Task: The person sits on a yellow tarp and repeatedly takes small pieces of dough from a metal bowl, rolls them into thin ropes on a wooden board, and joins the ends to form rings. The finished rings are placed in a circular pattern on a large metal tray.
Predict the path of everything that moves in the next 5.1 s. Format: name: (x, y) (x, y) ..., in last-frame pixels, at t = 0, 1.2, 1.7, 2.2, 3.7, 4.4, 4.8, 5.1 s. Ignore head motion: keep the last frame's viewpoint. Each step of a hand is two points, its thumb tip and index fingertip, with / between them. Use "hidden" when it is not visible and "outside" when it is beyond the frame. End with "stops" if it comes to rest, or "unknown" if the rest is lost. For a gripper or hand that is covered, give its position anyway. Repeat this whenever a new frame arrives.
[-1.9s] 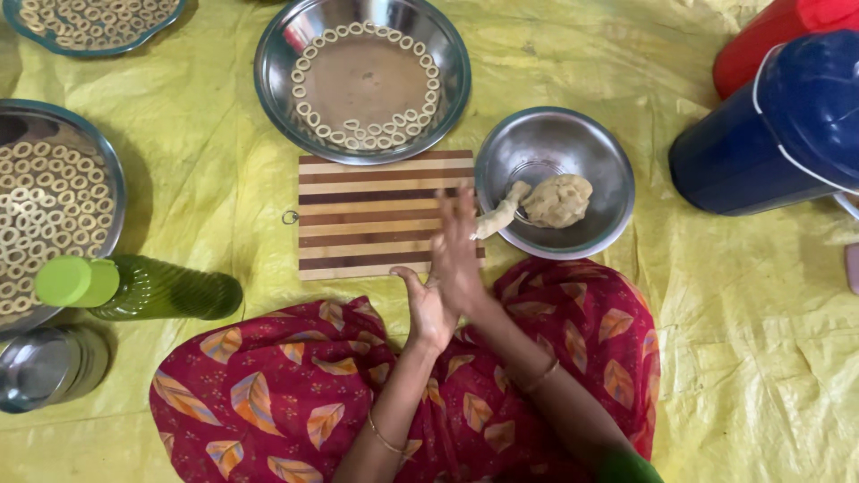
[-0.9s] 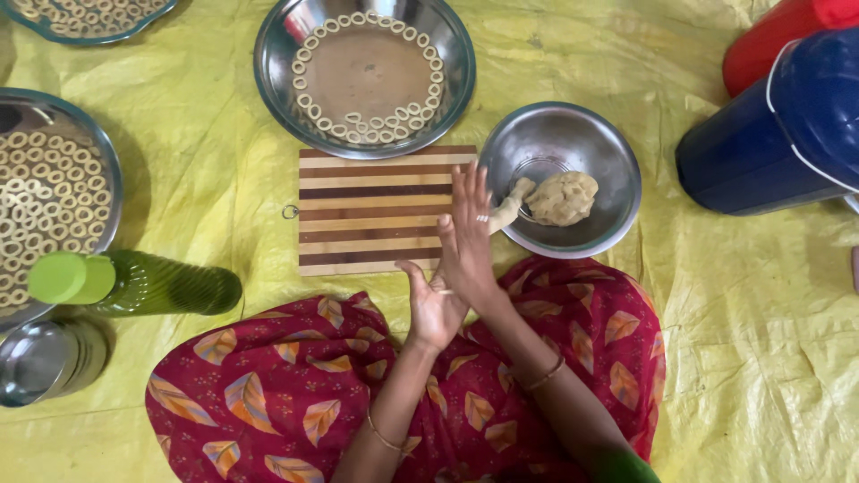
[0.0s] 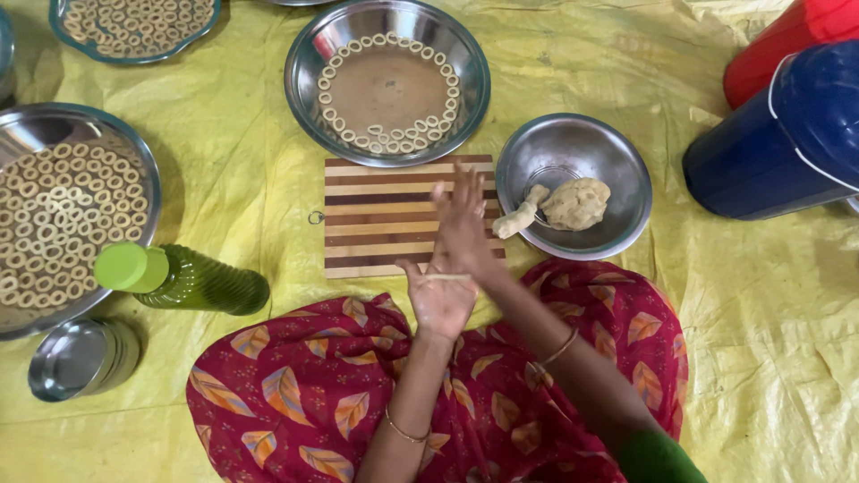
small dough piece (rope/ring): (447, 276) hidden (412, 262) (440, 270) (421, 271) stops
left hand: (392, 255)/(447, 223) (372, 256)/(413, 213) (384, 253)/(421, 221) (389, 253)/(440, 221) (372, 253)/(422, 223) (379, 254)/(408, 215) (378, 253)/(417, 216) (383, 256)/(419, 224)
right hand: (444, 202)/(444, 163) (374, 271)/(392, 225) (398, 222)/(424, 178) (444, 187)/(460, 153) (409, 203)/(425, 170) (397, 226)/(419, 188) (402, 229)/(421, 187) (391, 249)/(410, 212)

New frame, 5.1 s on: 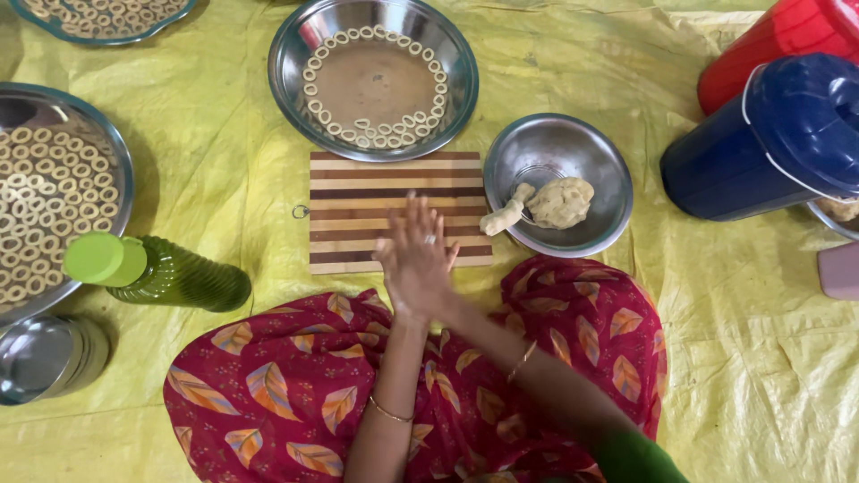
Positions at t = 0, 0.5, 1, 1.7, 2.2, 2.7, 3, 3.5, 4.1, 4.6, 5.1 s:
small dough piece (rope/ring): (413, 265) (424, 268) (430, 261) (458, 253) (470, 255) (468, 252) (473, 254) stops
left hand: (378, 245)/(414, 214) (368, 242)/(428, 205) (387, 231)/(436, 197) (446, 229)/(466, 237) (455, 267)/(458, 272) (455, 254)/(456, 248) (463, 255)/(464, 252) (468, 258)/(469, 251) (473, 257)/(474, 254) (475, 260)/(472, 261) (468, 242)/(478, 234)
right hand: (384, 238)/(404, 202) (436, 203)/(450, 177) (455, 271)/(452, 259) (477, 252)/(473, 242) (493, 242)/(494, 233) (483, 251)/(483, 246) (482, 250)/(481, 239) (489, 247)/(485, 237) (490, 245)/(486, 236) (489, 245)/(485, 237) (528, 212)/(520, 201)

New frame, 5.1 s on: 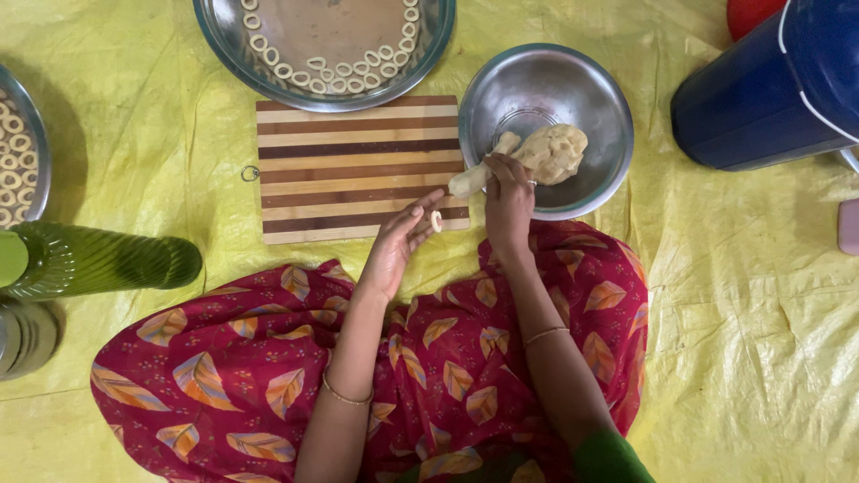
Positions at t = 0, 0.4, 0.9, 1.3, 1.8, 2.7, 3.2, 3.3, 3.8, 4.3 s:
small dough piece (rope/ring): (436, 221) (428, 236) (421, 225) (427, 217) (424, 220) (427, 218) (424, 217) (424, 213) (397, 147) (318, 37)
left hand: (422, 210)/(438, 198) (430, 221)/(434, 212) (419, 217)/(420, 225) (424, 217)/(424, 214) (418, 217)/(416, 207) (419, 230)/(419, 204) (416, 222)/(413, 200) (413, 220)/(413, 200) (381, 185)/(385, 174) (366, 170)/(376, 163)
right hand: (497, 170)/(488, 156) (507, 176)/(501, 158) (440, 214)/(427, 207) (437, 219)/(435, 204) (435, 221)/(436, 208) (437, 220)/(433, 194) (433, 221)/(434, 203) (434, 217)/(435, 202) (414, 148)/(407, 137) (324, 26)/(316, 21)

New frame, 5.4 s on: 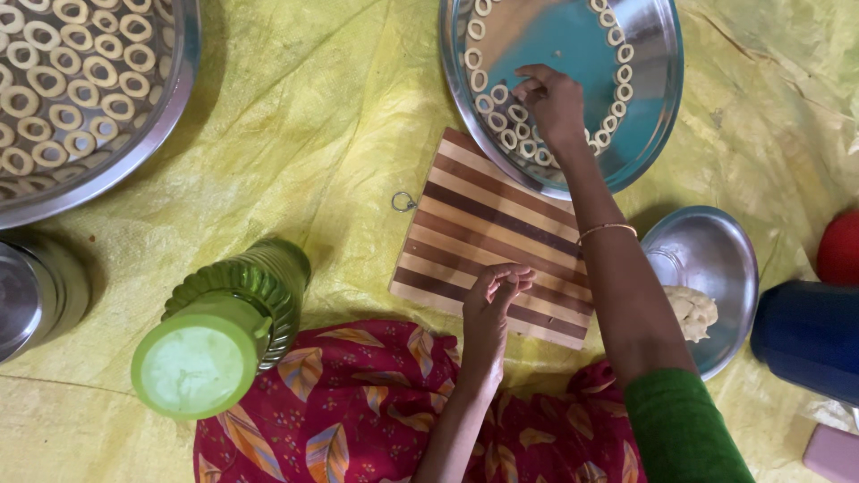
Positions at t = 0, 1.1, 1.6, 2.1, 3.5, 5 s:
left hand: (515, 274)/(526, 272) (517, 274)/(529, 274) (519, 275)/(529, 274) (517, 275)/(529, 274) (515, 274)/(527, 274) (464, 265)/(469, 258)
right hand: (529, 91)/(518, 68) (527, 106)/(518, 107) (530, 120)/(519, 119) (519, 122)/(520, 115) (534, 116)/(520, 100) (629, 298)/(634, 283)

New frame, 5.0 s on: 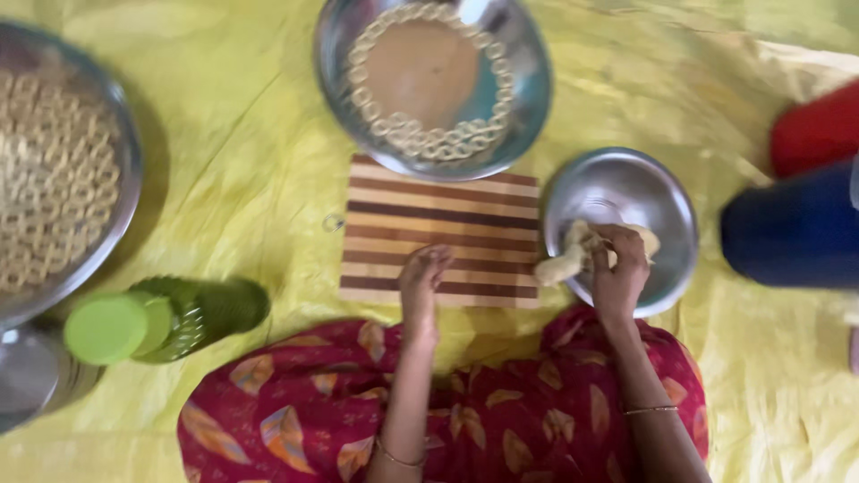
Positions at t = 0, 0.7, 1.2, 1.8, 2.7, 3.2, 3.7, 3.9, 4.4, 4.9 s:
small dough piece: hidden hidden hidden hidden hidden (618, 271) (521, 298) (521, 302) (498, 294) (477, 285)
left hand: (436, 255)/(443, 249) (423, 275)/(429, 267) (427, 279)/(433, 272) (432, 281)/(442, 275) (428, 275)/(436, 269) (435, 279)/(440, 276) (505, 302)/(512, 292) (502, 308)/(511, 300) (481, 297)/(486, 288) (475, 286)/(479, 277)
right hand: (596, 244)/(594, 228) (610, 275)/(602, 262) (585, 279)/(579, 276) (587, 275)/(578, 272) (618, 269)/(607, 260) (624, 271)/(624, 261) (532, 305)/(528, 287) (536, 306)/(533, 291) (523, 306)/(516, 298) (609, 230)/(604, 220)

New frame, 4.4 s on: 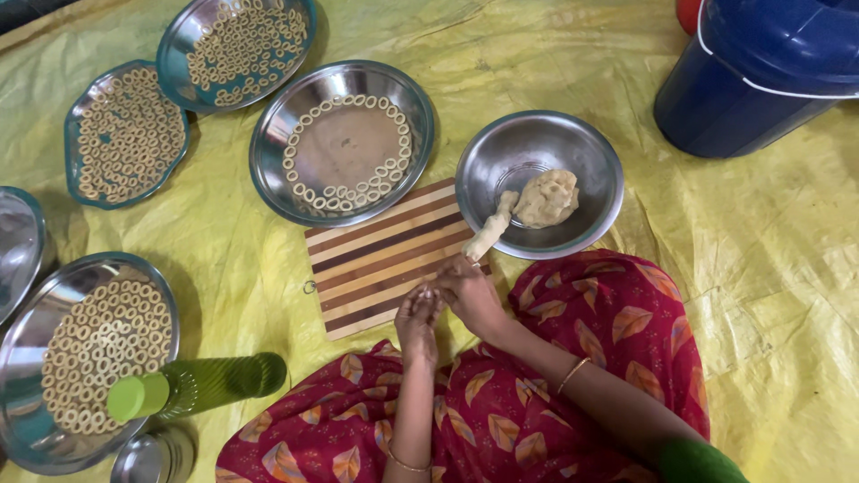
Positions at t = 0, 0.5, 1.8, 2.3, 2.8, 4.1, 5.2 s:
small dough piece: (431, 287) (419, 289) (423, 291) (428, 285) (429, 287) hidden (387, 318)
left hand: (429, 297)/(429, 287) (416, 290)/(418, 282) (415, 292)/(420, 284) (419, 285)/(425, 278) (430, 290)/(427, 278) (353, 312)/(398, 264) (346, 318)/(380, 271)
right hand: (446, 286)/(436, 283) (518, 191)/(512, 185) (476, 240)/(461, 239) (459, 232)/(452, 220) (439, 280)/(435, 271) (343, 273)/(325, 223) (338, 252)/(351, 206)

